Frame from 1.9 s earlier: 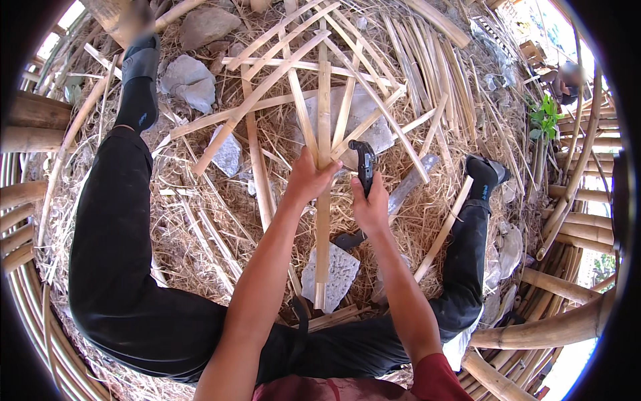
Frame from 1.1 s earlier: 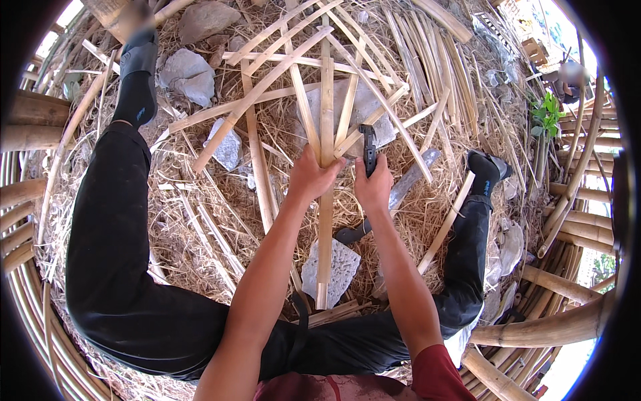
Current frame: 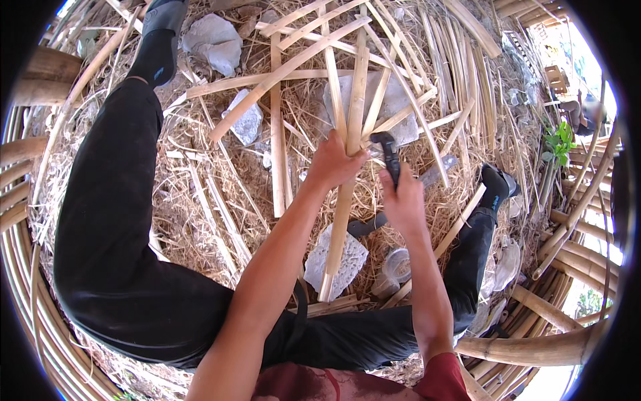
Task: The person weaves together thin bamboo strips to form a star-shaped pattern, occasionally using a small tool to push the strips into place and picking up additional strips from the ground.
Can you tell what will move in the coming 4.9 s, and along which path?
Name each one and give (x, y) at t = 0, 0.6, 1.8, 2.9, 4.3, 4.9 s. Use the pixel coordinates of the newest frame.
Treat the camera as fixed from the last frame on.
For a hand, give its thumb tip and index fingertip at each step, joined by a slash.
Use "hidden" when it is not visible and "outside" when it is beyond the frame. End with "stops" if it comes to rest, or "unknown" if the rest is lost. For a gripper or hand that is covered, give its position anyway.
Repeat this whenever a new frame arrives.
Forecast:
black claw hammer: (391, 158) (427, 153) (389, 160) (421, 150) (430, 216) (430, 216)
woven bamboo star frame: (346, 65) (347, 66) (346, 68) (349, 70) (363, 73) (363, 73)
left hand: (366, 154)/(341, 143) (365, 155)/(342, 143) (353, 132)/(347, 145) (352, 137)/(348, 149) (296, 106)/(298, 119) (287, 99)/(290, 113)
right hand: (392, 170)/(400, 167) (399, 169)/(406, 173) (391, 170)/(398, 168) (392, 163)/(399, 168) (470, 126)/(475, 125) (470, 112)/(469, 111)

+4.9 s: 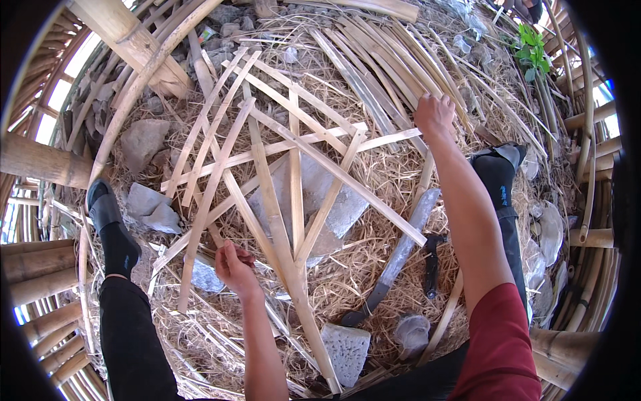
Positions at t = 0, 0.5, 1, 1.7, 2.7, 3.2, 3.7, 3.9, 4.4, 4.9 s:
short tan bamboo strip: hidden hidden hidden (419, 62) (364, 58) stops
left hand: (222, 241)/(234, 250) (230, 238)/(242, 248) (232, 235)/(244, 243) (228, 235)/(239, 244) (224, 235)/(234, 243) (226, 235)/(237, 241) stops
right hand: (422, 106)/(421, 105) (419, 109)/(419, 109) (421, 108)/(422, 102) (431, 100)/(429, 104) (454, 126)/(456, 125) (464, 118)/(462, 119) (446, 134)/(448, 133) (440, 136)/(444, 136) (454, 133)/(453, 134) (420, 111)/(431, 108)

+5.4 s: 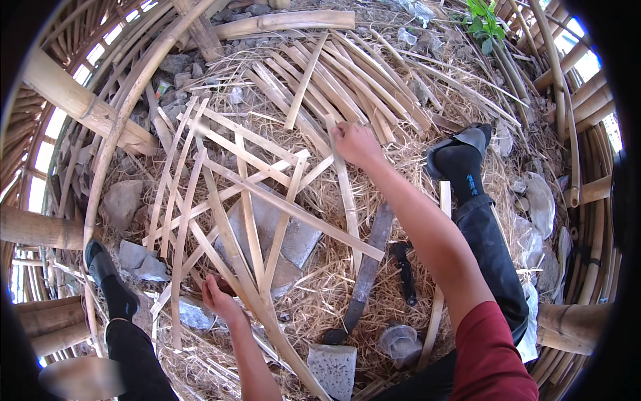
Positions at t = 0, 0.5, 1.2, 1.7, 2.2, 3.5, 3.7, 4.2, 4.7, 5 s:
long wide bamboo strip: hidden hidden hidden (397, 63) (386, 112) (178, 234) (177, 238) (199, 261) (194, 316) (191, 332)
long narrow bamboo strip: hidden hidden hidden hidden hidden (397, 66) (405, 71) (393, 127) (374, 203) (373, 209)
left hand: (204, 276)/(216, 276) (202, 276)/(213, 279) (201, 280)/(211, 281) (200, 282)/(210, 285) (206, 274)/(223, 269) (178, 262)/(194, 270) (177, 260)/(194, 268) (196, 267)/(210, 275) (179, 328)/(167, 323) (174, 336)/(163, 331)
right hand: (327, 130)/(338, 134) (345, 126)/(363, 111) (411, 97)/(416, 92) (425, 92)/(422, 100) (370, 289)/(358, 287) (419, 128)/(425, 125) (438, 121)/(444, 115) (413, 225)/(406, 234) (390, 269)/(383, 257) (384, 282)/(381, 262)

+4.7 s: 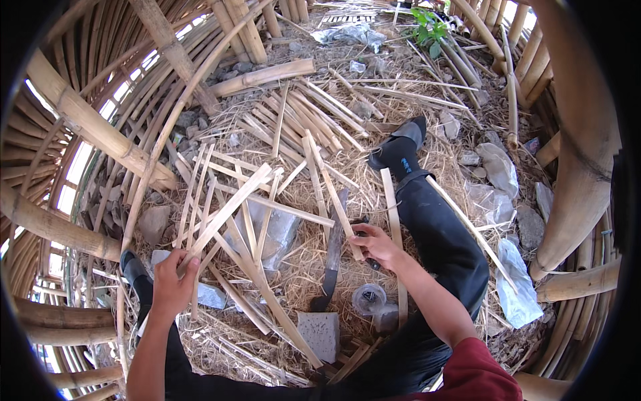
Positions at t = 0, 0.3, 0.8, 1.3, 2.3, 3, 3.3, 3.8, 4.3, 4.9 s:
long wide bamboo strip: (208, 233) (204, 238) (199, 222) (218, 249) (309, 167) stops
long narrow bamboo strip: (333, 192) (332, 197) (349, 180) (350, 174) (328, 183) (297, 201) (234, 225) (228, 245) (212, 273) (219, 284)
short pale bamboo strip: (292, 175) (292, 175) (292, 175) (292, 175) (292, 175) (292, 175) (292, 175) (292, 175) (316, 165) (316, 169)
left hand: (198, 259)/(191, 262) (195, 260)/(188, 263) (185, 252)/(182, 245) (214, 244)/(215, 232) (276, 277)/(273, 275) (281, 288)/(280, 284) (279, 288)/(273, 283) (261, 290)/(263, 289) (244, 295)/(247, 298) (256, 315)/(253, 317)
right hand: (353, 239)/(350, 233) (351, 251)/(348, 237) (362, 236)/(362, 224) (358, 237)/(356, 228) (329, 271)/(327, 260) (305, 299)/(302, 289) (300, 310)/(294, 298) (301, 206)/(299, 198) (310, 168)/(310, 170) (321, 182)/(323, 185)

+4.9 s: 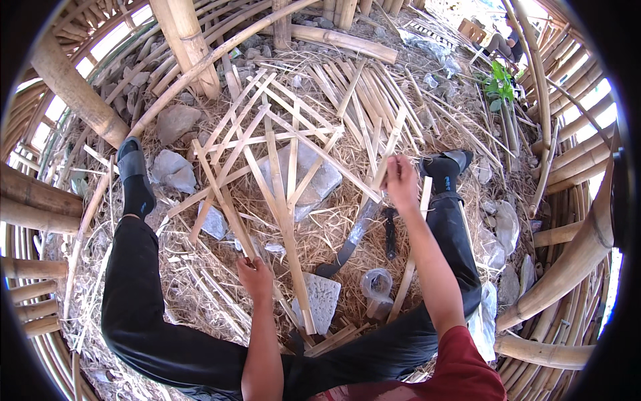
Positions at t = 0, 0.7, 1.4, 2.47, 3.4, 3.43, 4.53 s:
long narrow bamboo strip: (228, 211) (261, 251) stops
short pale bamboo strip: (391, 146) (283, 242) (249, 173) (245, 174) (312, 162) (313, 162) hidden
left hand: (256, 258)/(250, 259) (293, 246)/(296, 246) (256, 181)/(256, 183) (256, 181)/(255, 185) (305, 171)/(300, 167) (304, 172)/(299, 167) (260, 202)/(253, 186)
right hand: (392, 159)/(389, 163) (319, 258)/(319, 253) (329, 266)/(329, 267) (322, 272)/(324, 270) (313, 272)/(317, 269) stops

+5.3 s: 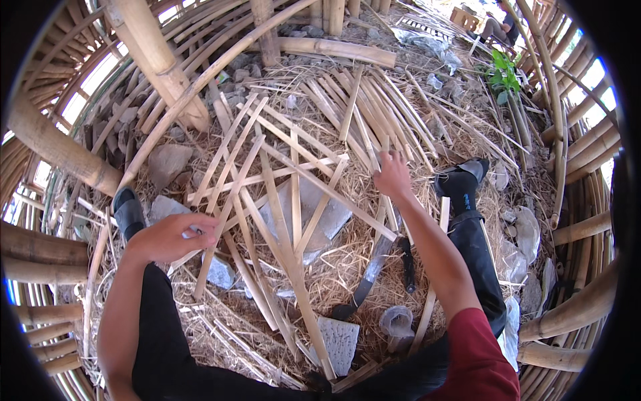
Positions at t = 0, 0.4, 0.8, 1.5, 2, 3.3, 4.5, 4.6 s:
left hand: (212, 239)/(212, 223) (216, 255)/(217, 244) (229, 256)/(226, 250) (224, 255)/(224, 250) (218, 258)/(219, 253) (224, 260)/(221, 256) (220, 260)/(218, 254) (220, 257)/(218, 252)
right hand: (378, 171)/(383, 156) (367, 142)/(390, 131) (366, 143)/(376, 134) (407, 139)/(411, 143) (416, 144)/(417, 141) (422, 138)/(423, 137) (387, 145)/(392, 143) (396, 140)/(398, 141)

